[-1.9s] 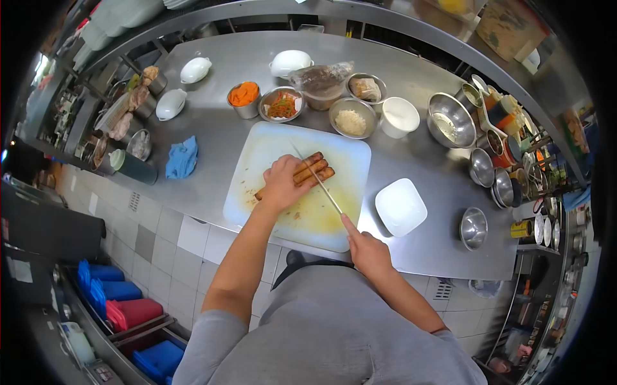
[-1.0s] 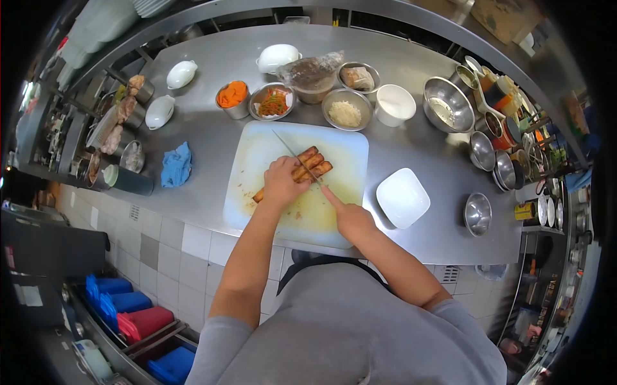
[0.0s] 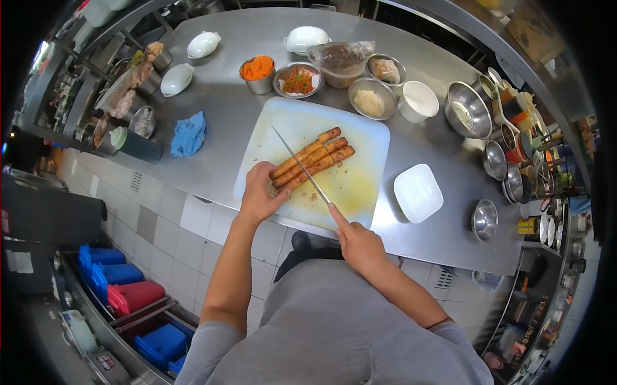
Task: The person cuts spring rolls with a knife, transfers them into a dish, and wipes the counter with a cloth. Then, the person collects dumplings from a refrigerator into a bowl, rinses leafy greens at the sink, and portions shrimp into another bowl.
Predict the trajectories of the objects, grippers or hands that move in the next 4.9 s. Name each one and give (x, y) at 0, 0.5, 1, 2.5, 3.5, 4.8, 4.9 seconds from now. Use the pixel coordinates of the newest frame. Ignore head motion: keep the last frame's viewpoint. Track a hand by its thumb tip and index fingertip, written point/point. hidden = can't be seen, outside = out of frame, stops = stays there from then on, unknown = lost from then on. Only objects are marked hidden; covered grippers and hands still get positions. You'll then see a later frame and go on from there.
chef's knife with orange handle: (310, 178) (297, 175) (302, 192) (321, 165) (369, 203) (371, 210) (359, 206)
fried spring rolls: (310, 160) (305, 161) (309, 158) (315, 158) (327, 152) (312, 169) (311, 172)
left hand: (286, 189)/(276, 166) (283, 187)/(277, 163) (285, 186)/(282, 164) (295, 182)/(277, 148) (366, 142)/(357, 121) (322, 173)/(307, 144) (321, 175)/(311, 147)
right hand: (341, 232)/(334, 204) (329, 236)/(321, 208) (338, 248)/(328, 218) (349, 219)/(349, 189) (379, 227)/(378, 208) (392, 255)/(394, 232) (383, 247)/(381, 224)

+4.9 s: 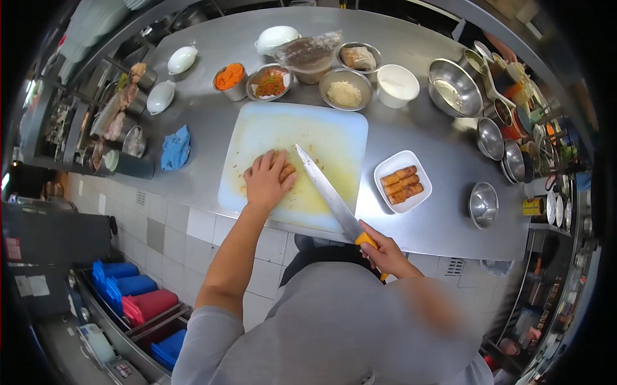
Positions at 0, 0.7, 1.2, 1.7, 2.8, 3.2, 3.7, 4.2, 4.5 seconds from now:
chef's knife with orange handle: (335, 202) (312, 215) (400, 229) (450, 265) (293, 192) (278, 195) (280, 195) (295, 202) (314, 160)
fried spring rolls: (285, 172) (275, 162) (391, 166) (415, 173) (400, 181) stops
left hand: (294, 174)/(281, 148) (285, 169)/(278, 152) (400, 175)/(398, 153) (423, 187)/(425, 162) unknown
right hand: (363, 243)/(361, 219) (336, 239)/(332, 217) (415, 267)/(415, 244) (465, 302)/(465, 280) (326, 223)/(324, 203) (309, 226)/(306, 206) (317, 222)/(314, 204) (327, 234)/(326, 215) (338, 192)/(340, 176)

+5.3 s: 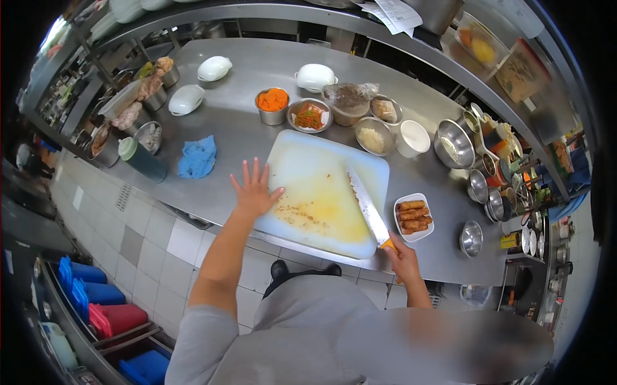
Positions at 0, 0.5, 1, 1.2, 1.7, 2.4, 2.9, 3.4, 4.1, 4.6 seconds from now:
chef's knife with orange handle: (370, 214) (334, 224) (376, 235) (333, 247) (296, 254) (299, 255) (351, 302) (364, 317) (376, 330) (383, 326)
blue cloth: (197, 158) (197, 158) (197, 158) (197, 158) (197, 158) (197, 158) (303, 148) (257, 241) (332, 231) (223, 211)
left hand: (280, 186)/(262, 163) (292, 215)/(271, 192) (291, 223)/(269, 198) (297, 232)/(276, 202) unknown
right hand: (386, 245)/(390, 228) (360, 253)/(360, 237) (382, 271)/(388, 258) (343, 287)/(350, 272) (298, 290)/(310, 277) (303, 296)/(310, 281) (329, 340)/(342, 329) (338, 352)/(350, 342) (348, 363)/(362, 353) (356, 358)/(369, 348)

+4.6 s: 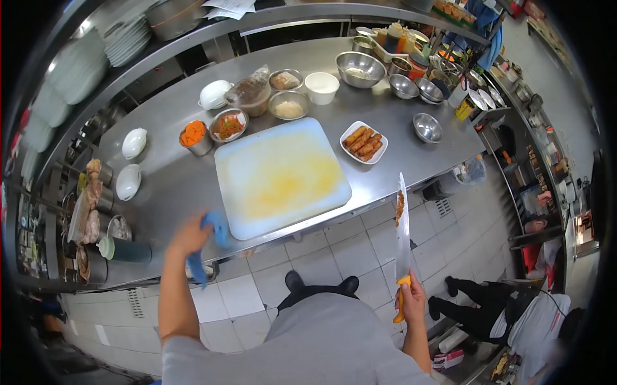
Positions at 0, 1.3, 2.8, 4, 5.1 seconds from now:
chef's knife with orange handle: (403, 241) (402, 250) (484, 221) (486, 182) (509, 210)
blue cloth: (209, 241) (204, 241) (422, 164) (481, 143) (482, 141)
left hand: (209, 226)/(208, 208) (204, 223)/(208, 213) (434, 173)/(432, 159) (489, 144)/(488, 135) (489, 143)/(489, 135)
right hand: (403, 283)/(408, 267) (396, 291)/(404, 276) (485, 248)/(482, 245) (494, 198)/(491, 191) (516, 217)/(518, 223)

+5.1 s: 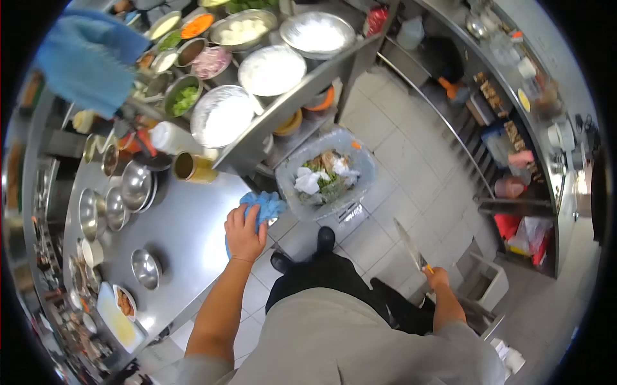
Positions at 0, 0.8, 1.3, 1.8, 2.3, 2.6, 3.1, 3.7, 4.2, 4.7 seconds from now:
chef's knife with orange handle: (414, 250) (228, 215) (197, 280) (324, 217) (285, 232) (244, 273) (168, 311) (115, 309) (119, 324) (122, 325)
blue cloth: (260, 208) (216, 292) (180, 301) (146, 309) (229, 254) (152, 316) (145, 324) (122, 361) (99, 314) (117, 340)
left hand: (264, 221)/(257, 204) (196, 295)/(205, 275) (176, 295)/(179, 295) (159, 320)/(152, 319) (229, 260)/(213, 247) (155, 320)/(149, 321) (149, 321)/(142, 319) (127, 361)/(121, 361) (102, 318)/(96, 313) (120, 342)/(115, 339)
right hand: (425, 267)/(432, 274) (264, 269)/(268, 255) (246, 307)/(239, 291) (372, 245)/(377, 239) (332, 263)/(338, 256) (289, 298)/(293, 293) (201, 340)/(203, 336) (129, 331)/(129, 325) (134, 345)/(134, 341) (131, 343)/(129, 335)

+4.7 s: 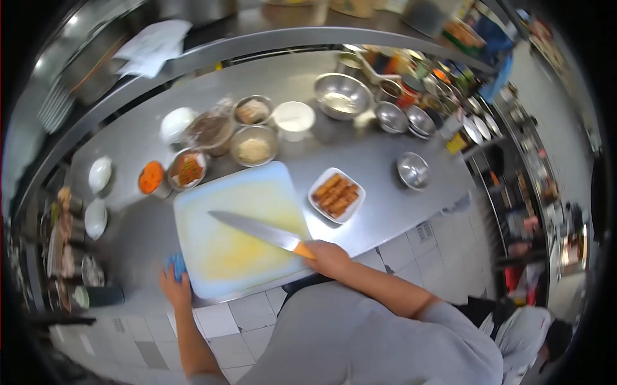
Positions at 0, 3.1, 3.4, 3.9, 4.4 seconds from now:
chef's knife with orange handle: (270, 234) (256, 235) stops
blue cloth: (176, 266) (361, 230) (371, 218) (362, 215) (358, 220)
left hand: (183, 272)/(171, 262) (374, 242)/(373, 229) (385, 218)/(379, 209) (381, 218)/(374, 205) (393, 237)/(373, 240)
right hand: (306, 259)/(307, 246) (401, 364)/(404, 367) (415, 316)/(418, 315) (442, 211)/(445, 194) (433, 186)/(432, 182)

